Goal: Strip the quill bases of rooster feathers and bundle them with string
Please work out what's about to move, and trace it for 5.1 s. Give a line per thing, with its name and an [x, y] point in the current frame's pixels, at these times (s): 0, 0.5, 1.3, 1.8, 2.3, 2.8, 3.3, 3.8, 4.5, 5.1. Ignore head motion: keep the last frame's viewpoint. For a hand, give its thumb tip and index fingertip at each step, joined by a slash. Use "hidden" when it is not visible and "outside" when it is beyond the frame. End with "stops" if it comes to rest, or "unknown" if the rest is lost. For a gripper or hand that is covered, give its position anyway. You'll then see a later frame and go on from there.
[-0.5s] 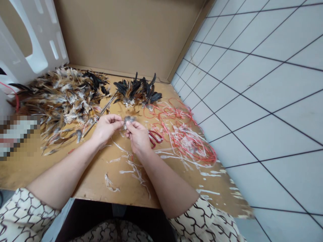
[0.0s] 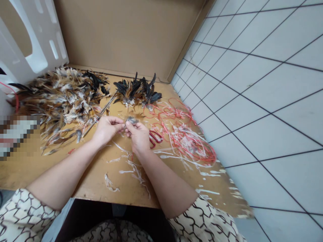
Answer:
small bunch of brown feathers: [131, 121] [131, 122] [129, 123] [132, 123] [131, 123] [131, 122] [132, 121] [131, 123] [128, 123] [136, 116]
left hand: [131, 125]/[125, 124] [123, 125]/[123, 126] [127, 130]/[120, 126] [129, 127]/[124, 124] [128, 126]/[124, 124] [126, 126]/[121, 121] [127, 127]/[123, 125] [112, 114]/[111, 116] [94, 107]/[94, 108] [112, 127]/[109, 124]
right hand: [124, 120]/[128, 124] [122, 122]/[126, 125] [120, 125]/[125, 127] [124, 121]/[128, 124] [122, 122]/[125, 127] [122, 120]/[125, 125] [123, 119]/[127, 124] [122, 121]/[125, 124] [119, 124]/[121, 127] [132, 117]/[131, 122]

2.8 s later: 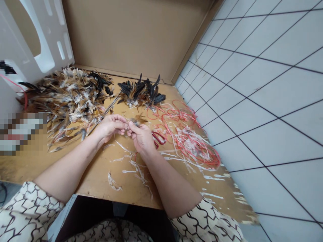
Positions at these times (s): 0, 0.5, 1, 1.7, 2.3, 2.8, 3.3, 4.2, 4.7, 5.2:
small bunch of brown feathers: [135, 123] [136, 121] [135, 123] [133, 124] [140, 117] [131, 118] [134, 118] [128, 125] [149, 116] hidden
left hand: [130, 126]/[126, 122] [132, 127]/[128, 125] [117, 114]/[115, 116] [99, 107]/[99, 108] [116, 127]/[113, 124] [118, 131]/[114, 128] [119, 122]/[115, 120] [129, 127]/[125, 125] [121, 121]/[118, 120] [120, 127]/[117, 125]
right hand: [127, 121]/[129, 125] [127, 120]/[131, 124] [126, 121]/[129, 124] [123, 125]/[125, 127] [136, 118]/[135, 122] [130, 123]/[126, 126] [133, 123]/[131, 127] [120, 128]/[122, 132] [140, 117]/[139, 120] unknown

